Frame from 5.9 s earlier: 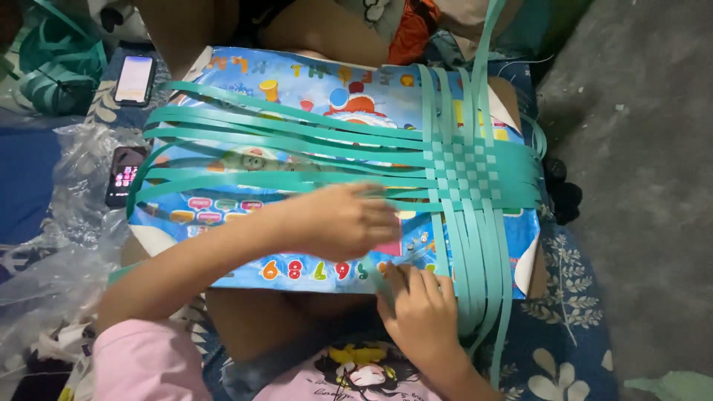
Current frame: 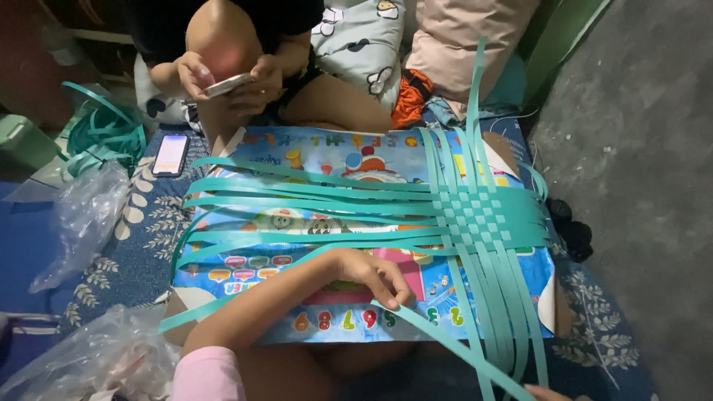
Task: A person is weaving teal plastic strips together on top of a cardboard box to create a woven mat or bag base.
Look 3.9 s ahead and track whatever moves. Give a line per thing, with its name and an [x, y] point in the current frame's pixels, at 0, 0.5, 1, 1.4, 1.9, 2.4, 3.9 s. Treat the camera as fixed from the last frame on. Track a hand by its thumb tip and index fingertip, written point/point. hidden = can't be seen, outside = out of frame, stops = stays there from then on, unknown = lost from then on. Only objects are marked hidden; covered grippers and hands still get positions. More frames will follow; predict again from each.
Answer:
loose teal plastic strip: [459, 349] [468, 341] [480, 344] [461, 324] [469, 330] [449, 328] [428, 328]
left hand: [402, 312]/[389, 315] [440, 292]/[414, 307] [451, 259]/[434, 265] [446, 249]/[412, 262] [446, 289]/[440, 286] [444, 266]/[442, 261] [420, 202]/[434, 168]

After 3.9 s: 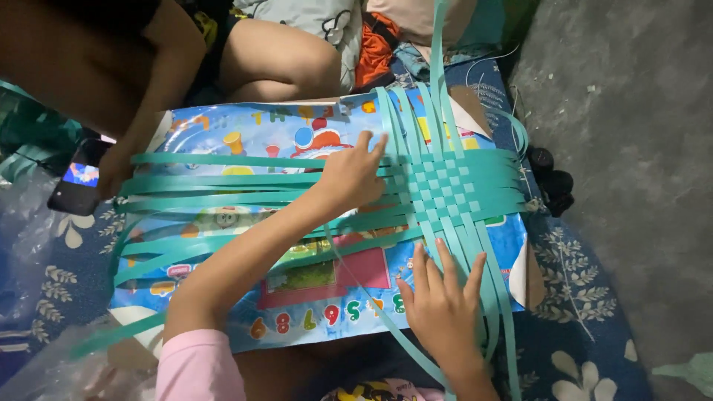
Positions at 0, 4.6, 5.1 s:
loose teal plastic strip: [384, 317] [344, 376] [364, 384]
left hand: [373, 176]/[385, 135] [287, 200]/[294, 224] [342, 223]/[342, 242]

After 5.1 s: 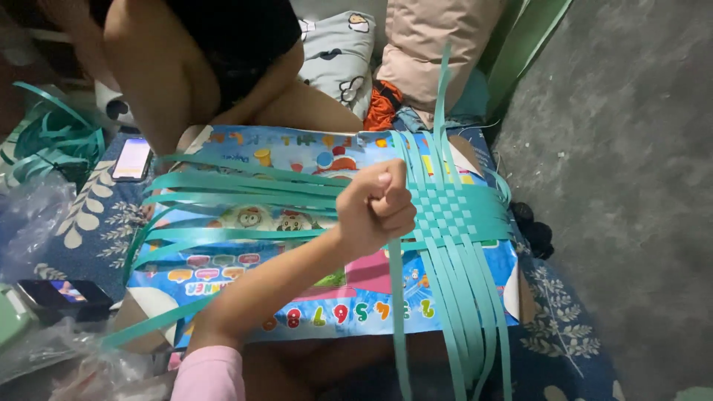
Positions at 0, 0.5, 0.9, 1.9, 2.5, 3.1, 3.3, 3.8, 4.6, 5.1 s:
loose teal plastic strip: [398, 312] [400, 314] [401, 295] [421, 306] [405, 316] [398, 278] [401, 277] [395, 278] [400, 272] [402, 276]
left hand: [391, 178]/[387, 196] [409, 188]/[417, 196] [390, 188]/[384, 178] [398, 286]/[423, 273] [399, 276]/[397, 273] [405, 239]/[398, 236] [381, 234]/[393, 238] [379, 251]/[400, 252] [393, 233]/[410, 247] [387, 234]/[371, 241]

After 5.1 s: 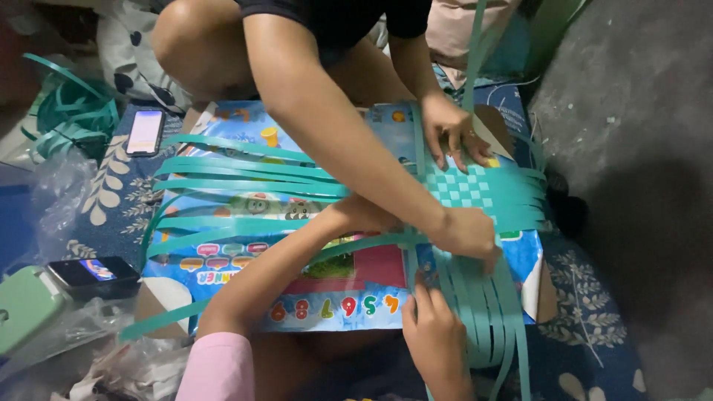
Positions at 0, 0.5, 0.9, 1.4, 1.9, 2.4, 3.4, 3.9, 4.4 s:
left hand: [398, 220]/[380, 228] [399, 216]/[387, 220] [357, 225]/[352, 226] [389, 209]/[387, 207] [388, 207]/[389, 200] [398, 217]/[414, 218] [400, 190]/[401, 188] [391, 211]/[406, 184] [382, 199]/[397, 184]

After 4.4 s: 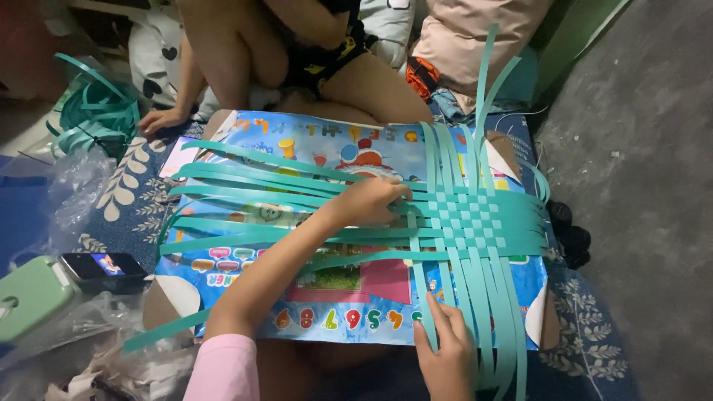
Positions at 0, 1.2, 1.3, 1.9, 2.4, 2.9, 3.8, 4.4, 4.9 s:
left hand: [393, 214]/[407, 201] [401, 188]/[403, 186] [385, 199]/[400, 192] [390, 221]/[413, 197] [398, 220]/[420, 206] [392, 206]/[410, 198] [388, 209]/[398, 210] [387, 203]/[400, 196] [396, 190]/[405, 183]
right hand: [417, 326]/[427, 295] [415, 333]/[426, 301] [415, 334]/[426, 302] [411, 330]/[424, 300] [408, 325]/[420, 295] [407, 326]/[420, 295] [402, 328]/[415, 298] [402, 332]/[416, 299] [406, 334]/[418, 303]

